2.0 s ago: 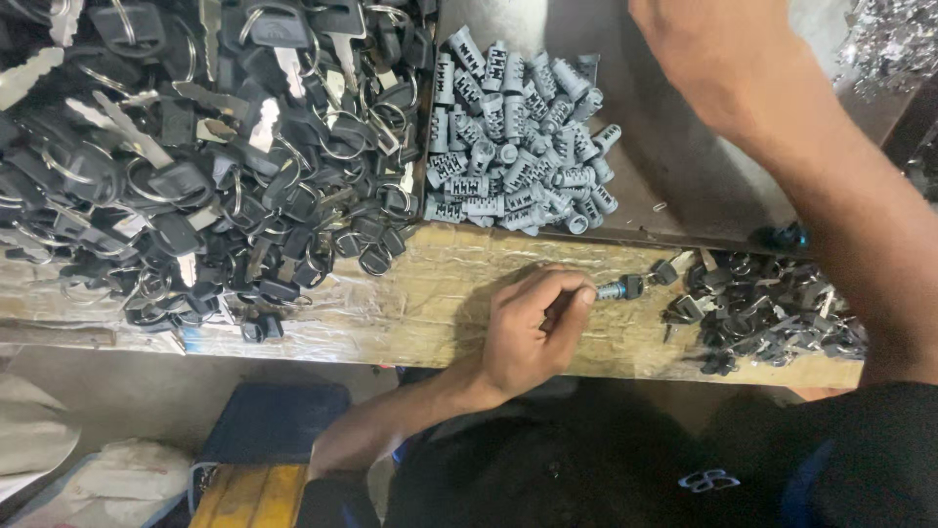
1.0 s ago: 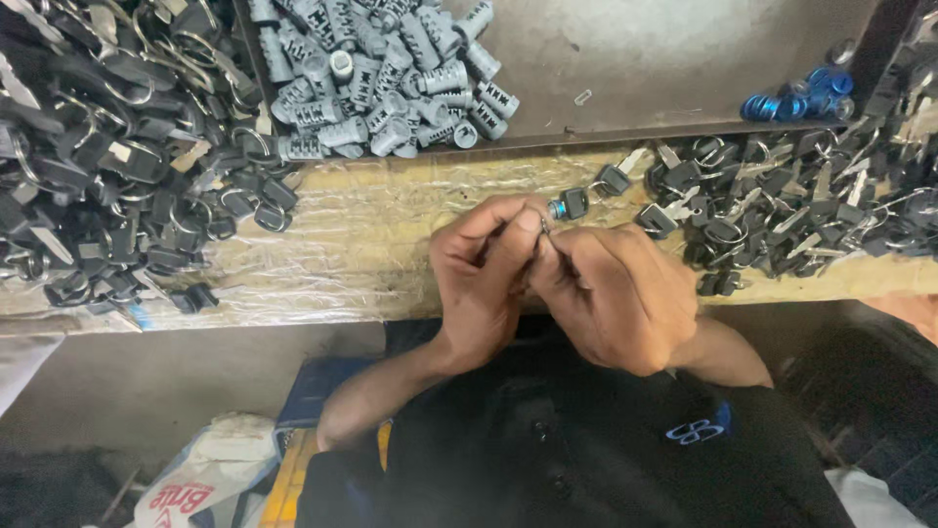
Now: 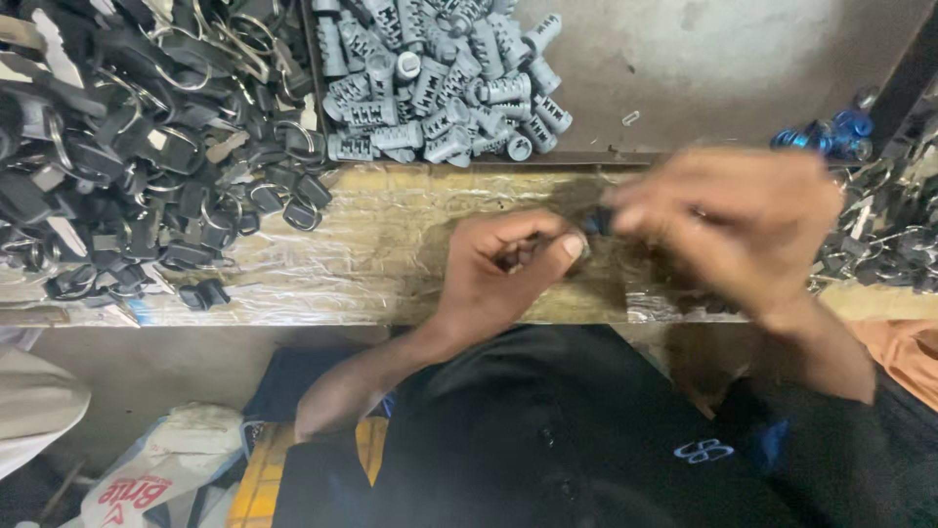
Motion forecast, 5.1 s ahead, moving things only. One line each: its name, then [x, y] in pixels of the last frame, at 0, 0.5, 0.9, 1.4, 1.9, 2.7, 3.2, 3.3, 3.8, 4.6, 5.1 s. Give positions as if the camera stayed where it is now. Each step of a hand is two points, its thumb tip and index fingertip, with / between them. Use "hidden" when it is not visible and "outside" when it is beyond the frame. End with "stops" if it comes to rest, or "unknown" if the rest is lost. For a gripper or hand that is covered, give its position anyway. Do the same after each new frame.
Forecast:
grey slotted lock cylinder: [542, 32] [648, 41] [631, 231] [630, 255] [622, 262] [599, 312] [543, 239] [541, 238] [556, 240] [561, 220] [579, 330]
blue metal cap: hidden hidden hidden hidden hidden hidden hidden hidden [795, 74] [774, 45] [588, 313]
left hand: [575, 240]/[581, 246] [561, 218]/[569, 224] [599, 219]/[606, 241] [606, 241]/[605, 254] [606, 253]/[592, 256] [613, 300]/[601, 280] [530, 242]/[524, 220] [528, 244]/[521, 224] [544, 239]/[545, 232] [551, 223]/[552, 208] [590, 303]/[585, 286]
right hand: [618, 186]/[616, 168] [650, 79]/[655, 37] [633, 230]/[640, 201] [648, 246]/[632, 225] [648, 262]/[623, 232] [582, 313]/[595, 274] [896, 134]/[884, 108] [891, 120]/[883, 91] [811, 131]/[825, 110] [783, 89]/[800, 48] [599, 322]/[602, 293]

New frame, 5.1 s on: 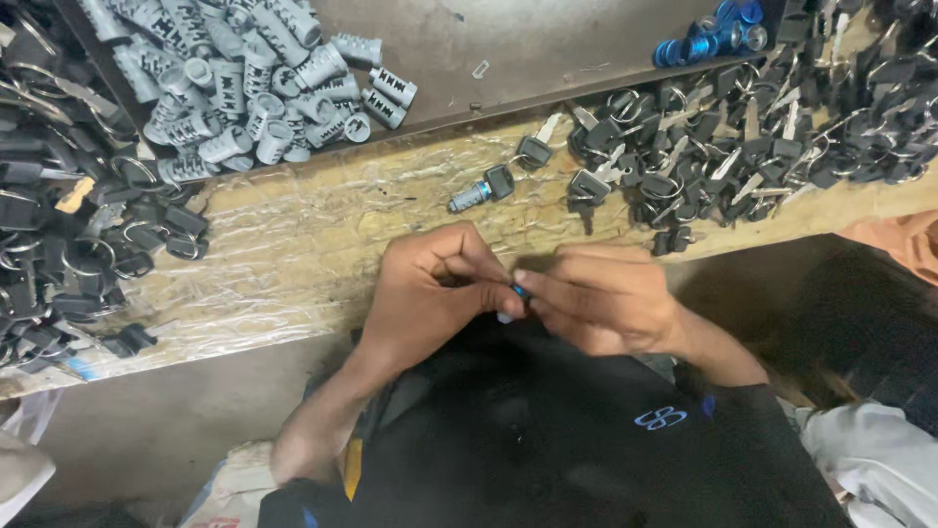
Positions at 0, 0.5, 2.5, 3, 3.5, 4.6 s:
grey slotted lock cylinder: [507, 311] [486, 258] hidden hidden hidden hidden
blue metal cap: [520, 292] [487, 251] hidden hidden hidden hidden
left hand: [523, 281]/[512, 265] [504, 248]/[515, 236] [503, 212]/[485, 237] [517, 252]/[507, 277] [456, 194]/[456, 183] [481, 212]/[490, 208]
right hand: [536, 299]/[523, 268] [522, 259]/[514, 249] outside [548, 275]/[527, 247] outside [517, 199]/[515, 198]

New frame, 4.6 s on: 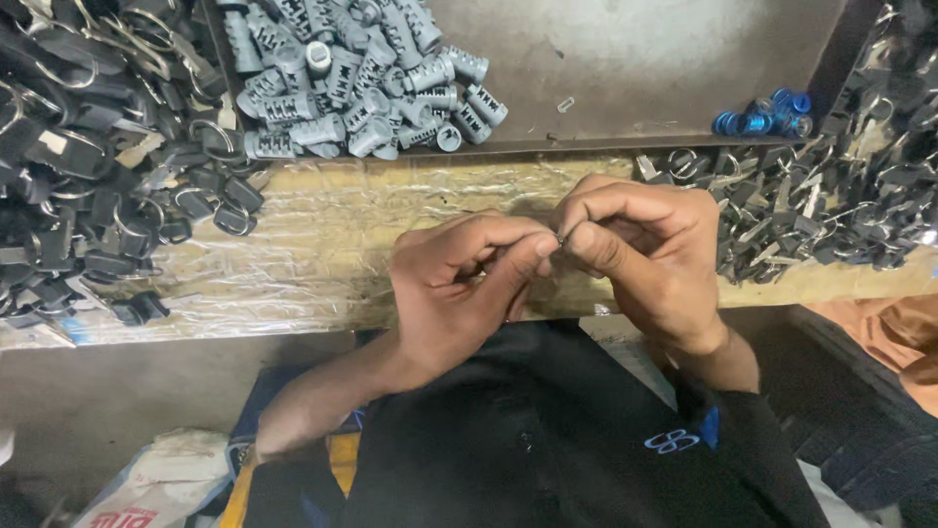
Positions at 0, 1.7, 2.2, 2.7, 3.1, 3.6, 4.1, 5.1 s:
grey slotted lock cylinder: [466, 63] [466, 63] [466, 63] [466, 63] [466, 63] [466, 63] [466, 63] [575, 244]
left hand: [539, 242]/[547, 239] [535, 234]/[526, 229] [544, 233]/[539, 230] [539, 230]/[531, 224] [532, 219]/[535, 222] [544, 241]/[558, 237] [532, 238]/[543, 234] [539, 242]/[552, 258]
right hand: [572, 235]/[567, 233] outside outside outside [608, 140]/[621, 129] [572, 239]/[591, 242] [566, 251]/[564, 227] [576, 243]/[595, 222]

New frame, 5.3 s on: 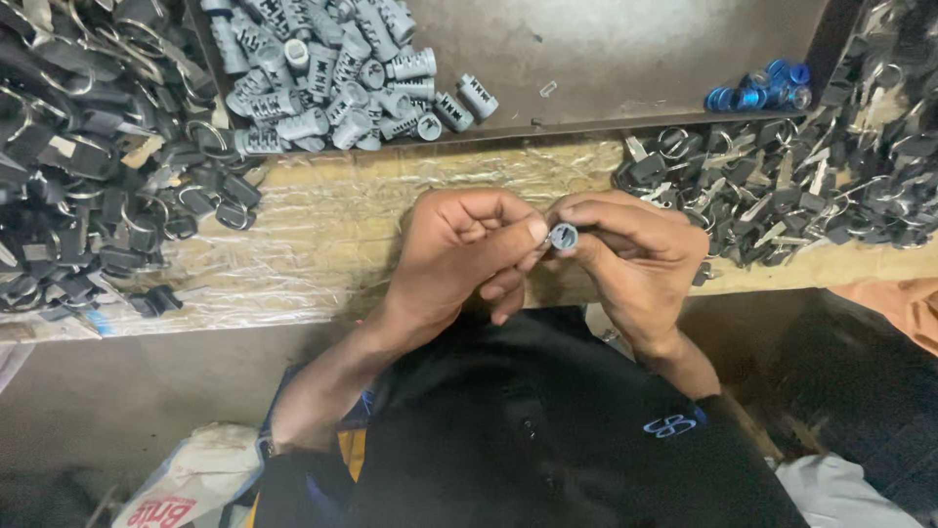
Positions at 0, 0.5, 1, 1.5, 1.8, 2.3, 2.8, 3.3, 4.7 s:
grey slotted lock cylinder: [563, 238] [559, 232] [558, 249] [510, 216] [523, 215] [521, 216] [518, 193] [527, 310] [517, 260]
blue metal cap: hidden hidden hidden hidden hidden hidden outside [538, 297] [528, 261]
pair of black-headed keys on ring: [627, 180] [627, 180] [627, 180] [627, 180] [627, 180] [627, 180] [627, 180] [627, 180] [592, 253]
metal cap with silver inside: hidden hidden hidden hidden [689, 50] [701, 55] [714, 61] [728, 67] [728, 67]
metal cap with silver inside: hidden hidden hidden hidden hidden [669, 15] [669, 35] [668, 57] [668, 57]
left hand: [534, 229]/[544, 249] [543, 228]/[530, 237] [569, 258]/[548, 228] [510, 221]/[506, 214] [530, 223]/[519, 221] [526, 222]/[519, 220] [528, 201]/[515, 198] [536, 296]/[527, 282] [529, 270]/[536, 245]
right hand: [567, 239]/[573, 216] [557, 243]/[575, 216] [552, 267]/[569, 253] [737, 119]/[767, 100] [731, 48]/[738, 37] [700, 41]/outside [654, 34]/[653, 10] [532, 335]/[550, 284] [617, 280]/[632, 260]

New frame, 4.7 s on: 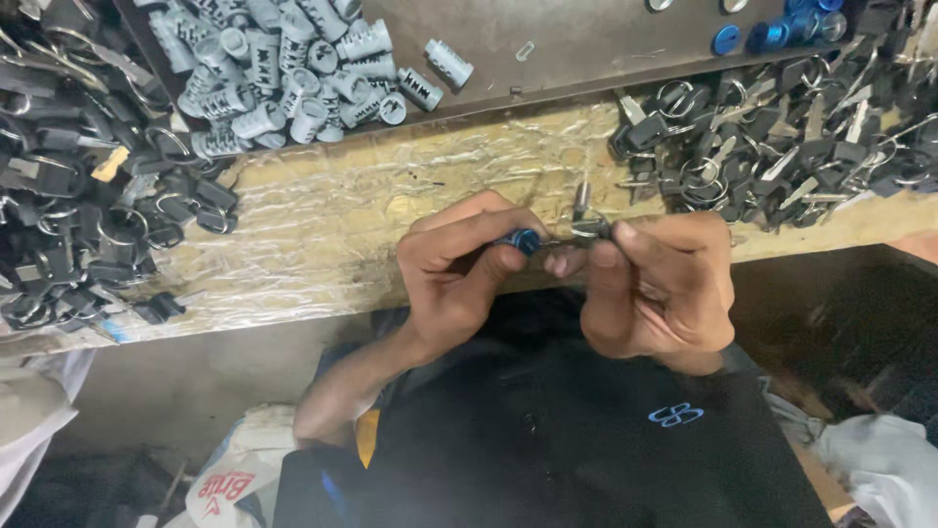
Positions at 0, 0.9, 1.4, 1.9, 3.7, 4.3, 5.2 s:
grey slotted lock cylinder: [511, 241] [523, 201] hidden hidden [489, 174] stops
blue metal cap: [525, 241] [533, 203] hidden hidden [508, 170] stops
pair of black-headed keys on ring: [589, 229] [548, 198] [566, 184] [526, 154] [521, 161] stops
left hand: [525, 250]/[533, 222] [534, 209]/[539, 193] [547, 229]/[555, 180] [547, 192]/[536, 166] [466, 175]/[473, 183] [537, 213]/[536, 209] [524, 198]/[522, 193]
right hand: [621, 256]/[637, 233] [559, 217]/[579, 208] outside outside outside [581, 220]/[573, 215] outside

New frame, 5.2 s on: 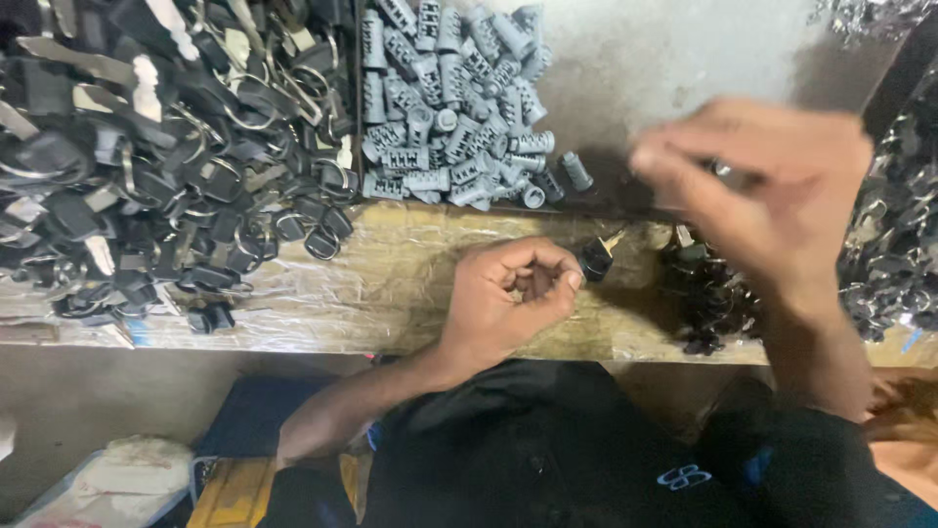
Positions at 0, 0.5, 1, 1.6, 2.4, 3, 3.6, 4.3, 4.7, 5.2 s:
grey slotted lock cylinder: [576, 172] [576, 172] [576, 172] [576, 172] [576, 172] [576, 172] [617, 164] [620, 309] [615, 309] [615, 323]
left hand: [574, 284]/[573, 279] [581, 282]/[583, 276] [572, 267]/[571, 259] [553, 249]/[554, 248] [577, 291]/[588, 287] [577, 297]/[585, 294] [555, 284]/[558, 287] [598, 302]/[605, 310] [594, 301]/[591, 307] [616, 333]/[611, 308]
right hand: [656, 153]/[643, 148] outside outside [602, 40]/[617, 31] [603, 300]/[619, 308] [600, 305]/[598, 282] [612, 174]/[619, 115] [610, 310]/[629, 288] [598, 309]/[623, 291] [592, 324]/[616, 311]

